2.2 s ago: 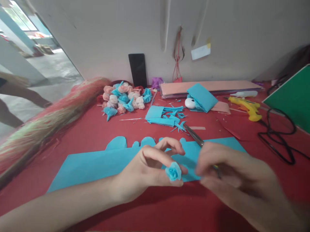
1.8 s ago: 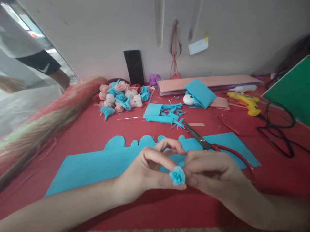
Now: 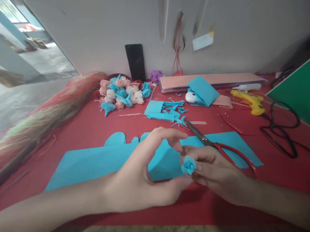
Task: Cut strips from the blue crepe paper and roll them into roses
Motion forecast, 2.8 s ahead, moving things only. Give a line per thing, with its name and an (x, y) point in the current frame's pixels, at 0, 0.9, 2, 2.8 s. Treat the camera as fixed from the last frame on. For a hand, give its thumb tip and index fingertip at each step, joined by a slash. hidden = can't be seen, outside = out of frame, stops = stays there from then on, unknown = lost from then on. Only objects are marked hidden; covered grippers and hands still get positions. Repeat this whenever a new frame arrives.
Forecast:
blue crepe paper rose: (188, 166) (189, 175) (188, 167) (188, 165)
left hand: (187, 175)/(188, 143) (185, 168)/(180, 178) (183, 163)/(181, 174) (183, 161)/(180, 173)
right hand: (188, 164)/(188, 178) (187, 173)/(186, 184) (183, 164)/(186, 178) (184, 163)/(189, 175)

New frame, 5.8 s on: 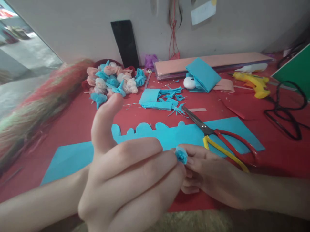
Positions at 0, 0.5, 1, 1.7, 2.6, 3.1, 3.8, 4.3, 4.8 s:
blue crepe paper rose: (181, 155) (183, 158) (183, 163) (190, 177) (188, 190) (185, 187) (184, 184) (180, 173) (182, 180)
right hand: (178, 156)/(188, 172) (183, 161)/(188, 172) (188, 161)/(185, 174) (189, 174)/(181, 185) (181, 179)/(181, 189) (182, 177)/(179, 183) (181, 176)/(184, 185) (178, 164)/(185, 180) (186, 174)/(185, 183)

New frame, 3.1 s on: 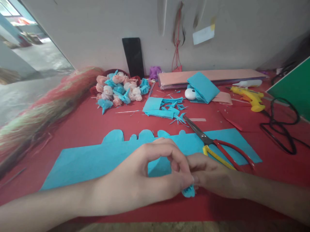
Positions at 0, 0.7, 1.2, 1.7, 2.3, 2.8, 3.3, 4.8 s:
blue crepe paper rose: (188, 191) (187, 188) (183, 179) (185, 184) (184, 181) (185, 176) (184, 172) (188, 174)
left hand: (195, 179)/(190, 184) (189, 168)/(188, 180) unknown
right hand: (185, 182)/(182, 188) (184, 181)/(187, 189) (182, 170)/(188, 185) (189, 179)/(187, 188) (188, 173)/(187, 188) (189, 167)/(187, 184) (187, 163)/(186, 181) (194, 166)/(191, 184)

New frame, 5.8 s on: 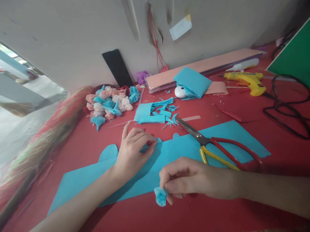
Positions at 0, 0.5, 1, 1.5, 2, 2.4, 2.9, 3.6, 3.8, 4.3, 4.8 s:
blue crepe paper rose: (161, 197) (160, 197) (158, 198) (158, 199) (158, 198) (158, 200) (174, 206) (155, 192) (156, 207) (154, 222) outside
blue crepe paper petal: (158, 141) (157, 141) (157, 140) (156, 138) (156, 139) (153, 139) (166, 167) (160, 153) (164, 161) (167, 169) (165, 165)
left hand: (153, 141)/(155, 143) (155, 141)/(157, 140) (150, 138)/(155, 139) (151, 134)/(149, 136) (151, 137)/(152, 140) (146, 136)/(146, 138) (118, 183)/(136, 216) (149, 187)/(152, 201) (155, 199)/(155, 215) (151, 204)/(155, 223) (143, 197)/(151, 219)
right hand: (160, 187)/(169, 204) (159, 191)/(167, 206) (157, 193)/(168, 211) (156, 191)/(166, 208) (156, 192)/(167, 209) (156, 193)/(165, 219) (156, 206)/(162, 228) (157, 193)/(145, 222) (150, 207)/outside (150, 223)/outside unknown

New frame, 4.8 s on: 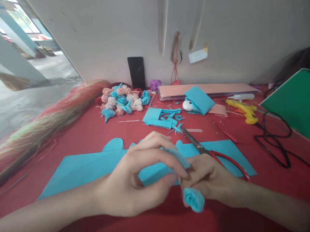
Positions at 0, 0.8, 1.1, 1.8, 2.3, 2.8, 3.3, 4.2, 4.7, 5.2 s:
blue crepe paper rose: (194, 199) (186, 180) (184, 183) (183, 172) (182, 169) (183, 172) (184, 174) (179, 168) (178, 166) (174, 155)
blue crepe paper petal: (178, 159) (177, 168) (172, 158) (176, 169) (176, 165) (177, 166) (177, 172) (174, 165) (173, 163) (171, 151)
left hand: (174, 171)/(187, 180) (178, 171)/(190, 175) (167, 158)/(185, 159) (172, 172)/(192, 185) (174, 173)/(189, 180) (177, 171)/(187, 180) (173, 170)/(186, 187) (167, 171)/(181, 179) (174, 171)/(180, 176) (176, 161)/(175, 167)
right hand: (189, 195)/(183, 212) (176, 182)/(177, 202) (174, 182)/(177, 204) (180, 173)/(192, 198) (176, 170)/(180, 183) (173, 169)/(180, 168) (174, 172)/(178, 177) (177, 169)/(173, 169) (175, 169)/(173, 176) (175, 163)/(177, 172)

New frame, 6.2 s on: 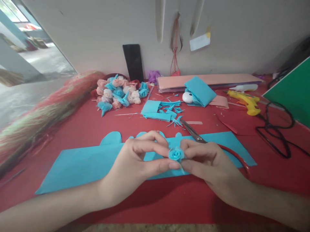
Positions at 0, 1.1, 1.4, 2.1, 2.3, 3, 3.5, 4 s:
blue crepe paper rose: (176, 155) (172, 161) (174, 166) (176, 182) (176, 186) (172, 187) (178, 185) (178, 186)
left hand: (181, 165)/(180, 164) (175, 169)/(172, 169) (174, 171)/(174, 171) (168, 173)/(177, 182) (166, 172)/(179, 187) (159, 182)/(169, 197) (159, 181)/(164, 192) (164, 175)/(163, 189)
right hand: (174, 165)/(178, 173) (176, 171)/(187, 186) (180, 171)/(183, 183) (182, 180)/(198, 193) (180, 186)/(190, 195) (180, 194)/(186, 196) (182, 189)/(187, 192) (180, 194)/(185, 193)

